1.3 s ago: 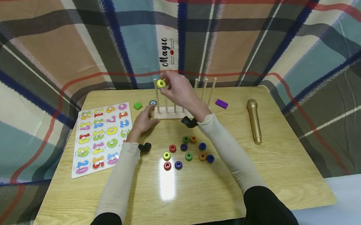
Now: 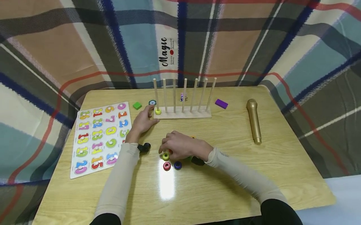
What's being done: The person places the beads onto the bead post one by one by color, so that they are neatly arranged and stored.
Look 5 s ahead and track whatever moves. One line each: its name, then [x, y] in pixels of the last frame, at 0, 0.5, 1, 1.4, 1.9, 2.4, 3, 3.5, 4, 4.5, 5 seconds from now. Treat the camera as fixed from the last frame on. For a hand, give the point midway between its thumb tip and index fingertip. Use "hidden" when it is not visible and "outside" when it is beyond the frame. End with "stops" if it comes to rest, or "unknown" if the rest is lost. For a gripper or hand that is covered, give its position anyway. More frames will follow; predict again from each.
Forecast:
yellow bead: [166, 156] [161, 125] [156, 79] [155, 81] [158, 109] stops
red bead: [172, 149] [172, 149] [172, 149] [172, 149] [172, 149] [171, 148] [168, 83] [165, 80] [166, 112] stops
red bead: [167, 166] [167, 166] [167, 166] [167, 166] [167, 166] [167, 166] [167, 166] [167, 166] [167, 166] [167, 166] [166, 158]
right hand: [161, 156] [156, 127] [148, 79] [148, 80] [155, 107] [166, 151] [161, 86] [158, 80] [159, 91] [161, 159] [160, 159]

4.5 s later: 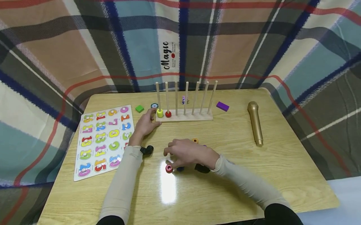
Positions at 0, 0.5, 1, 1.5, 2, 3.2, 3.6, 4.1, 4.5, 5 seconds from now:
red bead: [169, 169] [168, 160] [171, 86] [166, 82] [168, 111] stops
dark purple bead: [185, 149] [185, 149] [185, 149] [185, 149] [185, 149] [181, 119] [177, 82] [176, 83] [176, 113] [176, 113]
right hand: [164, 161] [163, 161] [167, 89] [161, 83] [165, 85] [176, 122] [171, 82] [172, 82] [173, 95] [174, 165]

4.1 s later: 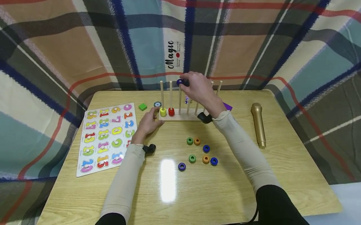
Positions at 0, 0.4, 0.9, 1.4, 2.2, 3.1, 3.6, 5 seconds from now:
dark purple bead: [180, 83] [179, 113] stops
dark purple bead: [182, 166] [182, 166] [181, 165] [181, 129] [185, 83] [179, 110] stops
green bead: [190, 141] [190, 141] [190, 141] [190, 141] hidden [188, 139] [191, 91] [187, 112]
right hand: [176, 82] [177, 95] [176, 165] [177, 131] [175, 81] [183, 141] [186, 93] [188, 153]

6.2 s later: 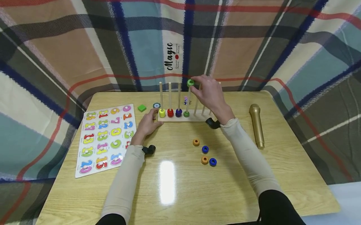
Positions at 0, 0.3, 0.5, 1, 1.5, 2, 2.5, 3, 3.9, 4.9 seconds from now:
green bead: [191, 83] [190, 88] [187, 111] stops
orange bead: [196, 142] [196, 142] [196, 142] [196, 141] [196, 123] [201, 82] [200, 88] [195, 115] stops
orange bead: [205, 160] [205, 160] [205, 160] [205, 160] [205, 160] [205, 160] [205, 160] [205, 160] [205, 115] [195, 112]
right hand: [187, 83] [186, 86] [188, 88] [190, 142] [190, 124] [197, 82] [196, 85] [200, 129] [199, 117] [201, 83]

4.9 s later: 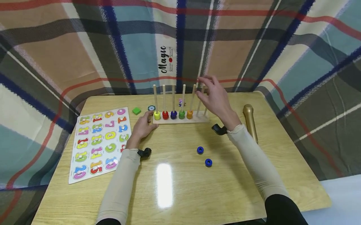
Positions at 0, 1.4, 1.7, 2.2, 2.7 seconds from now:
blue bead: [200, 150] [204, 85] [204, 87] [196, 115] [196, 115]
right hand: [194, 85] [199, 85] [199, 87] [201, 101] [203, 164]

